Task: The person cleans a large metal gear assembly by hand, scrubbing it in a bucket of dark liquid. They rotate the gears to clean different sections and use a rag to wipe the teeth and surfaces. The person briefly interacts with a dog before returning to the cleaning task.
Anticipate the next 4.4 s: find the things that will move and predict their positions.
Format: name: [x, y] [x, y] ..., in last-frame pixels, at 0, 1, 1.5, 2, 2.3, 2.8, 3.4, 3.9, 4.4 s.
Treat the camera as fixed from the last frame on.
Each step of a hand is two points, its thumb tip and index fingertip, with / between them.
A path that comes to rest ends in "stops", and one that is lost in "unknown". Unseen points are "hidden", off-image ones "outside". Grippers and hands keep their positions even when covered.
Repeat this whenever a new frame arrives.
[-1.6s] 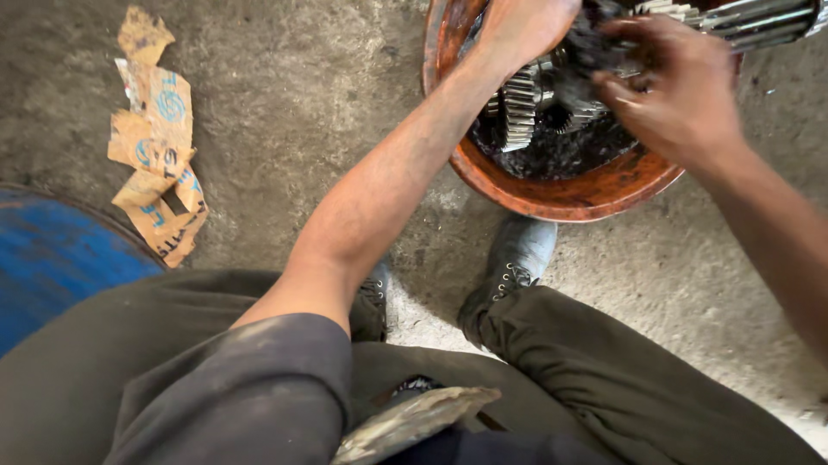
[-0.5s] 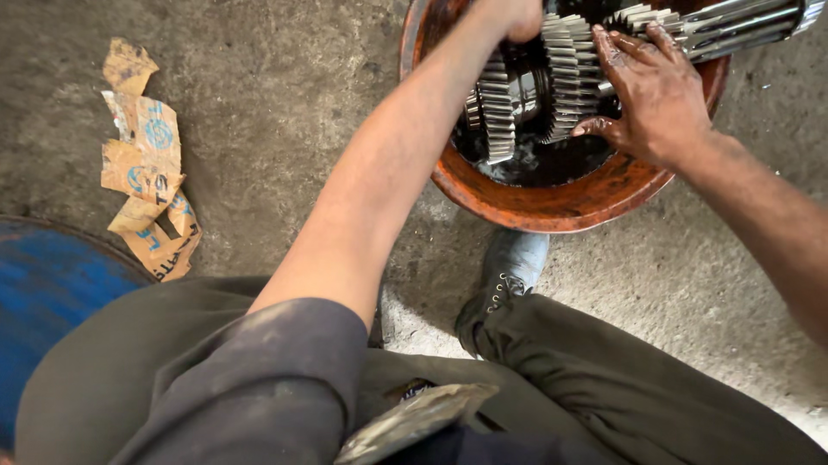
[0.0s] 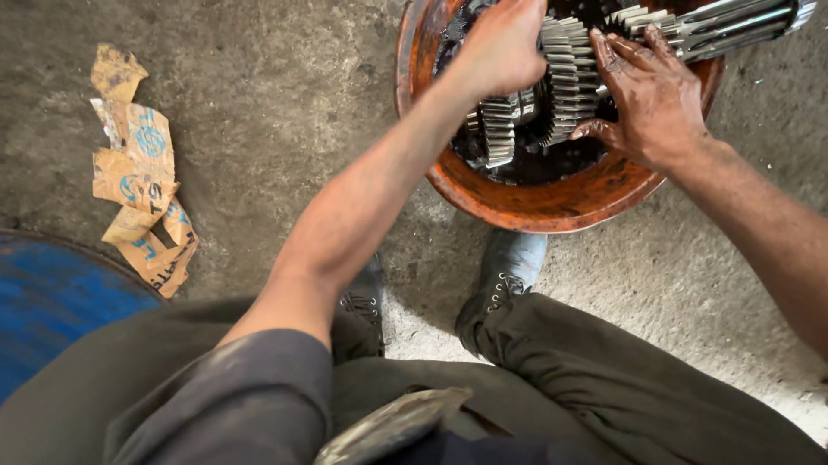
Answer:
metal gear shaft assembly: [605, 71] [611, 68] [621, 61] [632, 66] [635, 70] [628, 61] [614, 57] [586, 66] [562, 75]
dark oil-soaked rag: hidden [571, 15] [633, 72] [621, 142] [571, 157] [623, 112] [576, 156] [488, 98] [506, 50]
left hand: [525, 53]/outside [556, 6]/outside [621, 77]/[652, 53] [600, 50]/[618, 27] [545, 59]/[536, 20] [514, 47]/[529, 21] [504, 44]/[529, 26] outside outside/[520, 17]
right hand: [578, 136]/[596, 26] [578, 133]/[596, 20] [626, 109]/[633, 45] [632, 168]/[644, 132] [588, 165]/[584, 153] [606, 160]/[605, 134] [589, 178]/[581, 146] [486, 96]/[479, 59] [492, 68]/[488, 42]

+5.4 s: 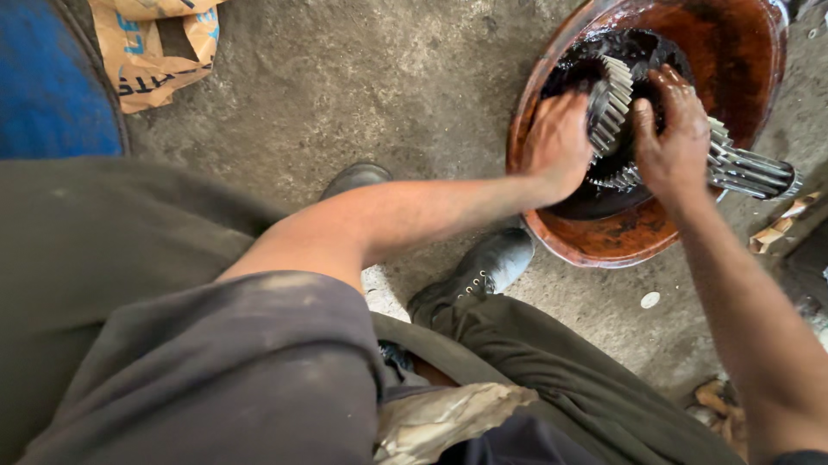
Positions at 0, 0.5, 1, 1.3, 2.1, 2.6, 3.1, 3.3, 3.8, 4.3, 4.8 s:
metal gear shaft assembly: [673, 142] [675, 145] [673, 148] [679, 147] [676, 159] [680, 150] [680, 158] [678, 155] [677, 160] [668, 151] [665, 148]
dark oil-soaked rag: [631, 74] [616, 67] [610, 71] hidden hidden hidden hidden hidden [588, 129] [586, 76] [586, 73]
left hand: [580, 129]/[585, 94] [597, 81]/[600, 31] [595, 112]/[608, 66] [583, 156]/[581, 117] [675, 67]/[654, 87] [693, 32]/[666, 87] [601, 131]/[592, 166] [591, 102]/[589, 169] [594, 141]/[594, 139] [586, 86]/[592, 98] [581, 105]/[584, 86]
right hand: [646, 106]/[655, 81] [669, 111]/[660, 90] [669, 122]/[653, 99] [681, 112]/[665, 90] [692, 120]/[681, 91] [697, 111]/[681, 91] [712, 94]/[720, 90] [713, 94]/[720, 88] [706, 92]/[705, 88] [692, 95]/[676, 84] [687, 95]/[671, 82]

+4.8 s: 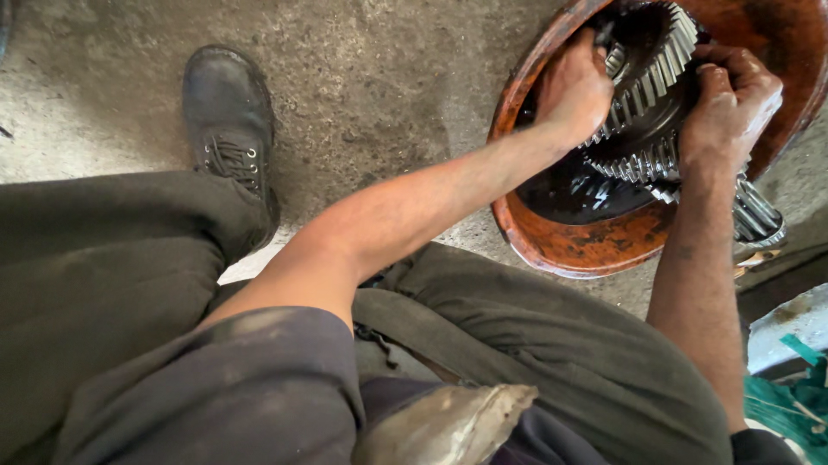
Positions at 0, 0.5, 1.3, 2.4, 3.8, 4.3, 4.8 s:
metal gear shaft assembly: [673, 136] [680, 132] [689, 137] [695, 149] [706, 172] [711, 181] [688, 174]
dark oil-soaked rag: [603, 36] [597, 55] [579, 67] hidden hidden hidden [584, 231]
left hand: [592, 75]/[597, 52] [575, 110]/[583, 62] [587, 129]/[584, 86] [568, 219]/[565, 213] [643, 110]/[663, 49] [653, 96]/[657, 46] [608, 53]/[613, 79]
right hand: [709, 78]/[695, 60] [721, 75]/[702, 60] [719, 74]/[711, 47] [704, 86]/[702, 57] [565, 214]/[589, 209] [568, 223]/[589, 217] [582, 247]/[585, 217]

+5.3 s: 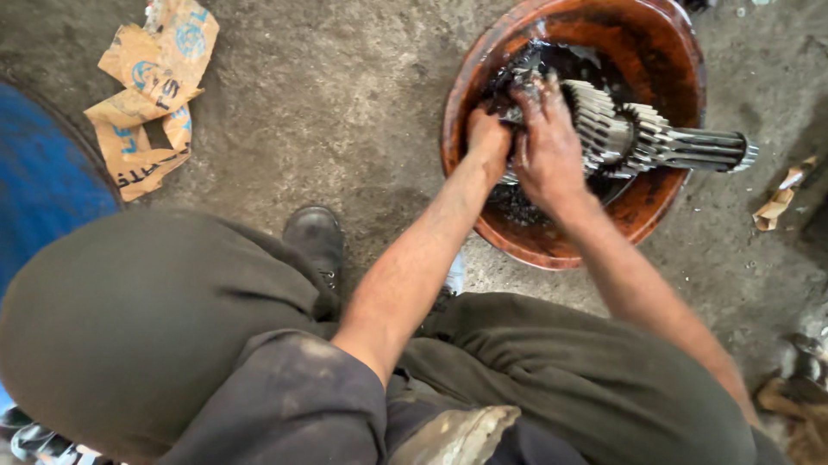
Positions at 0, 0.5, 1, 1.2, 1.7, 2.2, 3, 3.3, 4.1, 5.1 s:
metal gear shaft assembly: [618, 136] [609, 142] [629, 142] [640, 144] [634, 156] [630, 158] [618, 167] [624, 161] stops
dark oil-soaked rag: [523, 80] [521, 67] [568, 198] [568, 217] [596, 199] [581, 173] [576, 160] [574, 154] [531, 211] hidden
left hand: [499, 100]/[507, 91] [513, 107]/[511, 100] [521, 94]/[531, 100] [558, 97]/[531, 87] [560, 103]/[530, 79] [559, 97]/[542, 86] [540, 88]/[540, 86] [542, 103]/[529, 77] [543, 97]/[544, 87] [539, 94]/[525, 79]
right hand: [524, 124]/[517, 85] [533, 69]/[532, 53] [568, 215]/[572, 174] [572, 229]/[578, 200] [561, 230]/[573, 214] [571, 200]/[585, 160] [570, 46]/[551, 59] [568, 157]/[576, 122] [524, 238]/[537, 180] [562, 222]/[567, 213]

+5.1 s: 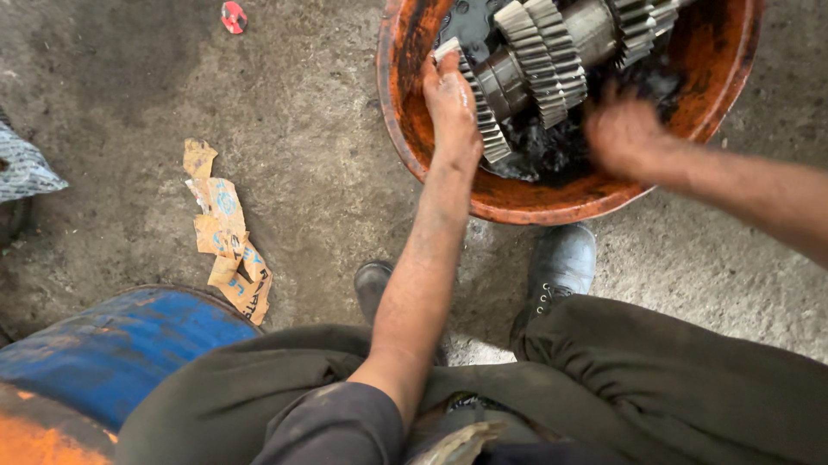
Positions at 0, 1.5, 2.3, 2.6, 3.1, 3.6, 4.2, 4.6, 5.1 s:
metal gear shaft assembly: [589, 34] [574, 6] [542, 1] [542, 34] [583, 5] outside [583, 7] [583, 6] outside
dark oil-soaked rag: hidden hidden hidden hidden hidden [595, 95] [589, 69] [594, 85] outside
left hand: [449, 51]/[438, 43] [444, 32]/[425, 35] [418, 32]/[396, 30] [424, 49]/[403, 51] [441, 27]/[444, 20] [449, 19]/[418, 23] [461, 23]/[425, 29] [458, 20]/[422, 26] [464, 15]/[421, 14]
right hand: [601, 128]/[605, 112] [476, 28]/[499, 22] [510, 103]/[490, 67] [518, 122]/[503, 93] [547, 131]/[530, 102] [597, 112]/[599, 72] [606, 107]/[600, 93] [599, 114]/[592, 80] [598, 24]/outside

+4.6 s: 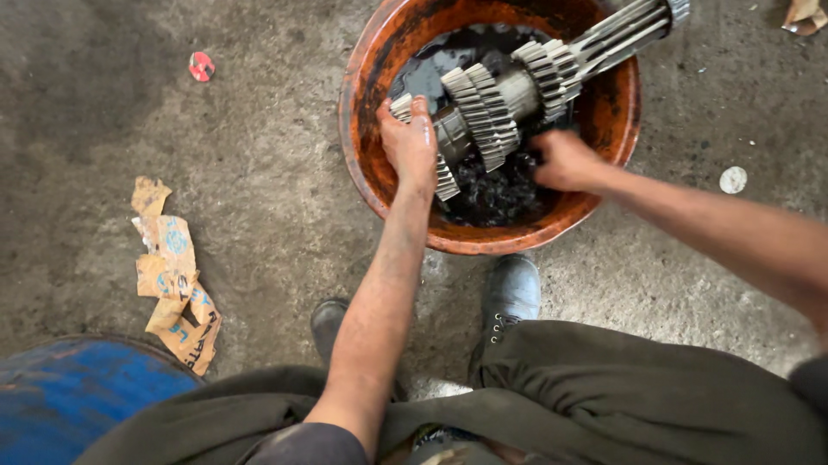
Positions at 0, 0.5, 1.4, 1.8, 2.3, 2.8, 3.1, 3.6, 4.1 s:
metal gear shaft assembly: [517, 94] [517, 84] [517, 76] [517, 92] [521, 94] [515, 91] [512, 95] [510, 96] [519, 84]
dark oil-soaked rag: [530, 155] [514, 63] [542, 159] [519, 162] [494, 181] [410, 98] [414, 121] [451, 188] [534, 168]
left hand: [417, 96]/[386, 97] [421, 93]/[385, 88] [410, 61]/[400, 66] [419, 101]/[382, 83] [418, 110]/[395, 90] [411, 116]/[393, 98] [402, 127]/[410, 126] [407, 115]/[411, 127] [430, 109]/[402, 117]
right hand: [535, 178]/[529, 151] [529, 109]/[507, 60] [537, 160]/[533, 143] [535, 189]/[526, 167] [494, 185]/[486, 180] [406, 119]/[403, 102] [407, 135]/[410, 106] [466, 211]/[455, 193] [527, 182]/[536, 165]

